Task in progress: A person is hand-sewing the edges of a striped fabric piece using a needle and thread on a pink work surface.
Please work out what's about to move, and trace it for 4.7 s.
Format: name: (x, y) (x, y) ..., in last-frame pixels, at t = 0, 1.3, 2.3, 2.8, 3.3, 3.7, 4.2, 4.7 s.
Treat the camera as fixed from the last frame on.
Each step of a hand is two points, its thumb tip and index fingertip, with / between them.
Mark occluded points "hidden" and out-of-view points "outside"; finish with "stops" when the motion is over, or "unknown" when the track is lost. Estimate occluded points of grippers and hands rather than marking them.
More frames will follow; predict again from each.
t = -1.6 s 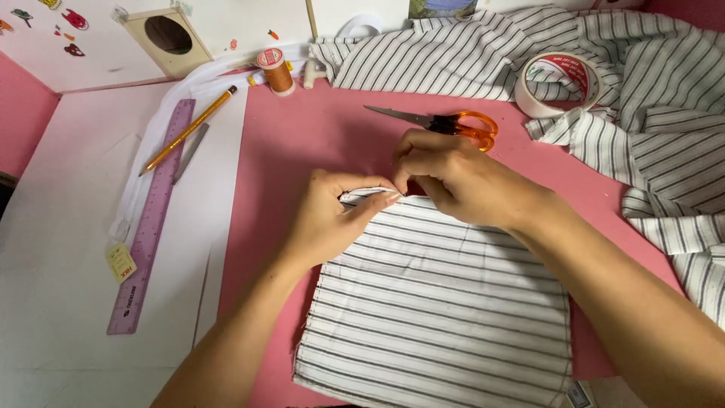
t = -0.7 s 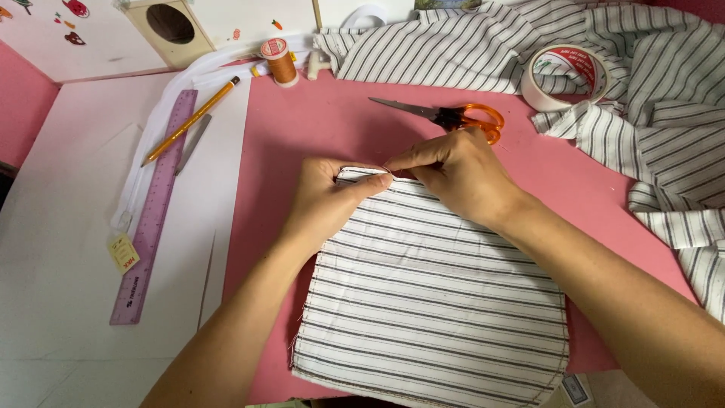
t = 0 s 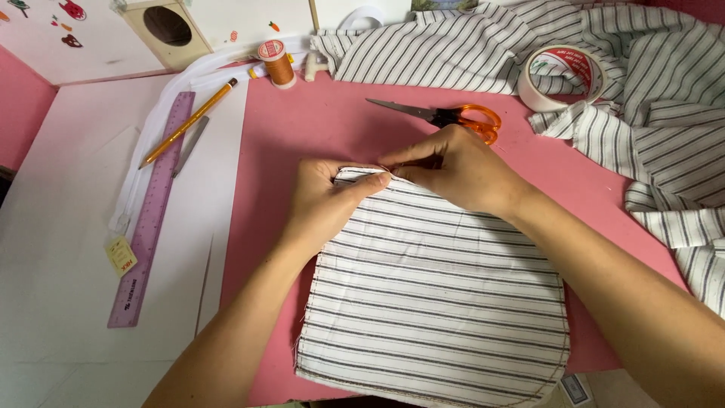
striped fabric piece with rounded corners: (433, 289) (429, 278) (432, 284) (436, 278) (437, 266) stops
left hand: (395, 176)/(393, 167) (380, 172)/(377, 159) (395, 190)/(394, 173) (359, 172)/(363, 159) (347, 151)/(348, 133) (338, 118)/(346, 110) (348, 119)/(336, 83) (386, 171)/(392, 165)
right hand: (395, 173)/(376, 160) (389, 178)/(387, 162) (417, 112)/(396, 115) (418, 117)/(399, 127) (409, 118)/(392, 132) (407, 123)/(390, 130) (417, 116)/(399, 113) (482, 138)/(471, 107)

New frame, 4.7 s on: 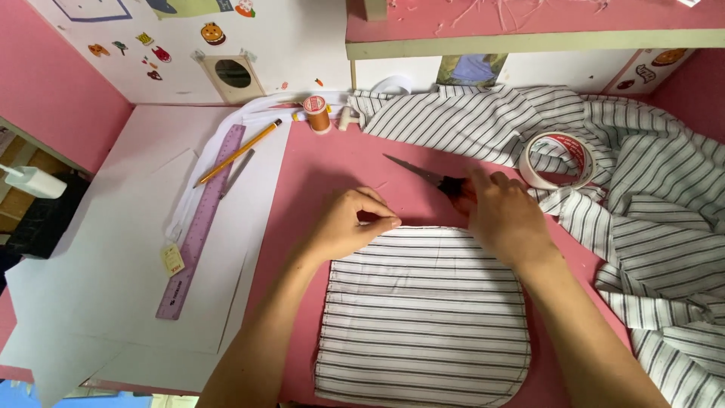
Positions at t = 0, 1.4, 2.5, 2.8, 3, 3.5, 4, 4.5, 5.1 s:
orange-handled scissors: (449, 185) (479, 225) (452, 160) (451, 163) (456, 157) (475, 142) (475, 145) (448, 222) (451, 228)
left hand: (393, 226)/(398, 222) (391, 209)/(393, 214) (349, 170)/(345, 187) (340, 186)/(353, 165) (379, 181)/(382, 170) (447, 207)/(447, 210) (361, 178)/(366, 161) (372, 224)/(374, 221) (370, 207)/(375, 209)
right hand: (478, 207)/(472, 179) (492, 232)/(474, 230) (461, 178)/(449, 169) (458, 178)/(447, 172) (464, 173)/(454, 170) (483, 155)/(475, 164) (473, 161)/(467, 154) (475, 231)/(450, 225) (473, 238)/(450, 224)

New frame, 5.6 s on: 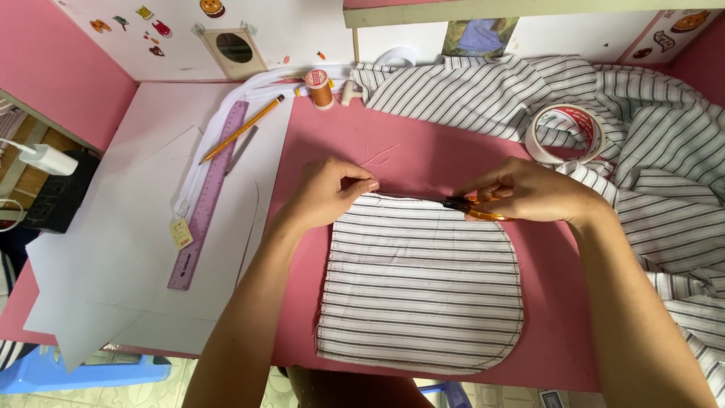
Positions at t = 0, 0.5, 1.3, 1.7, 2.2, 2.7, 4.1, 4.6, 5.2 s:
orange-handled scissors: (454, 203) (466, 199) (465, 206) (461, 204) (452, 208) (468, 148) (461, 148) (459, 146) (448, 153)
left hand: (376, 185)/(375, 191) (382, 180)/(382, 185) (385, 174)/(384, 181) (387, 170)/(386, 180) (385, 167)/(391, 172) (361, 146)/(369, 149) (399, 75)/(415, 69) outside outside
right hand: (474, 212)/(453, 198) (479, 212)/(460, 198) (483, 218)/(459, 202) (477, 216)/(454, 202) (467, 217)/(444, 207) (467, 168)/(468, 140) (469, 164)/(468, 138) (470, 163)/(470, 134) (464, 168)/(466, 148)

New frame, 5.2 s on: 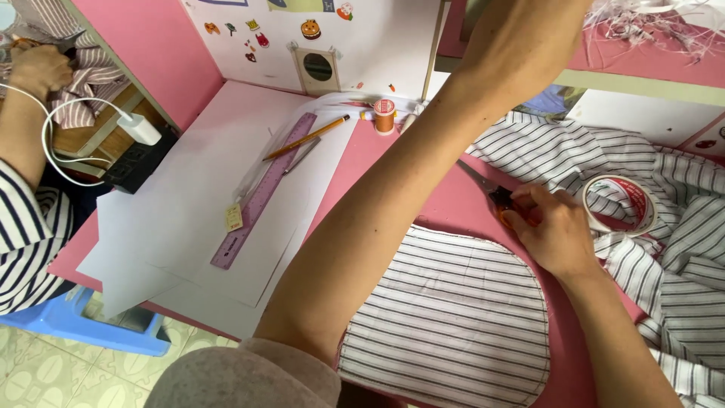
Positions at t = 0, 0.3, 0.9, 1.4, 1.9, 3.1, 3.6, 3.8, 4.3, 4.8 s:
striped fabric piece with rounded corners: (447, 314) (447, 314) (446, 319) (452, 321) (455, 326) (462, 317) (461, 316) (462, 316) (469, 327) (470, 330)
sewing needle with thread: hidden hidden hidden (475, 211) (447, 230) (445, 225) (452, 224) (452, 225) stops
left hand: (548, 19)/(553, 40) (477, 41)/(512, 36) (391, 244)/(395, 241) (437, 233)/(443, 226) (448, 229)/(448, 227) (434, 220)/(435, 215) (448, 218)/(428, 234) (448, 217)/(425, 235) (451, 226)/(423, 243) (445, 230)/(420, 244)
right hand: (510, 214)/(516, 196) (517, 218)/(509, 202) (471, 220)/(470, 209) (475, 216)/(477, 201) (457, 230)/(456, 232) (456, 233)/(450, 217) (460, 224)/(454, 226) (463, 220)/(456, 222) (459, 235)/(448, 241) (460, 221)/(458, 222)

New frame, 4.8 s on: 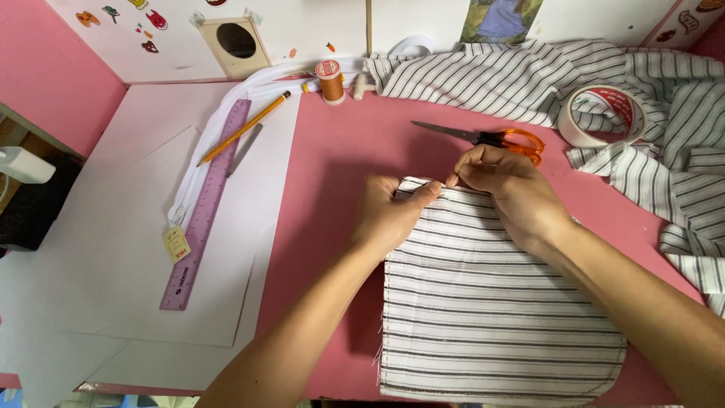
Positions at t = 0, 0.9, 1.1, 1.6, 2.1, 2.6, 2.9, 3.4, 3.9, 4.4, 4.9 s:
striped fabric piece with rounded corners: (496, 295) (498, 289) (501, 288) (502, 289) (502, 286) stops
sewing needle with thread: (449, 184) (452, 182) (466, 177) (470, 165) (471, 168) (467, 166) (464, 166) (462, 159) (458, 164) (456, 164) (465, 151)
left hand: (434, 190)/(412, 213) (432, 183)/(414, 209) (432, 179)/(420, 205) (432, 180)/(421, 202) (434, 176)/(416, 201) (437, 171)/(422, 200) (437, 171)/(423, 201) (423, 166)/(418, 135) (454, 197)/(446, 189) (442, 192)/(441, 191) (445, 174)/(449, 170)
right hand: (453, 171)/(451, 173) (467, 174)/(459, 182) (481, 167)/(467, 179) (485, 151)/(474, 155) (484, 152)/(478, 158) (472, 157)/(466, 146) (467, 166)/(457, 149) (460, 173)/(453, 169) (450, 177)/(448, 177) (448, 178)/(446, 176) (450, 164)/(444, 166)

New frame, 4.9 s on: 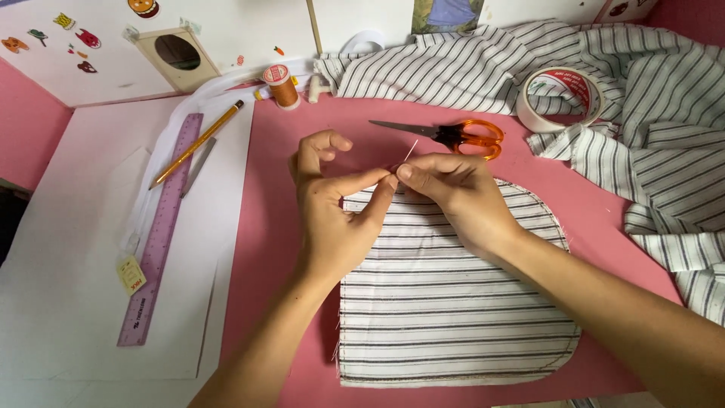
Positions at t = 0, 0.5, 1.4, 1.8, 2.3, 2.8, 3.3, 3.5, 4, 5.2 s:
sewing needle with thread: (410, 153) (399, 173) (393, 165) (398, 180) (401, 179) (400, 180) (400, 179) (399, 179) (393, 174) (413, 187)
left hand: (391, 179)/(392, 176) (388, 184)/(390, 181) (378, 196)/(380, 191) (378, 188)/(383, 181) (376, 187)/(383, 182) (377, 188)/(383, 180) (375, 186)/(388, 187) (377, 185)/(389, 190) (374, 190)/(379, 191) (393, 195)/(411, 196)
right hand: (395, 168)/(391, 170) (397, 172)/(397, 179) (401, 174)/(398, 174) (404, 191)/(405, 184) (413, 189)/(412, 186) (413, 191)/(411, 187) (409, 190)/(408, 187) (408, 184)/(408, 186) (405, 176)/(404, 174) (413, 174)/(406, 182)

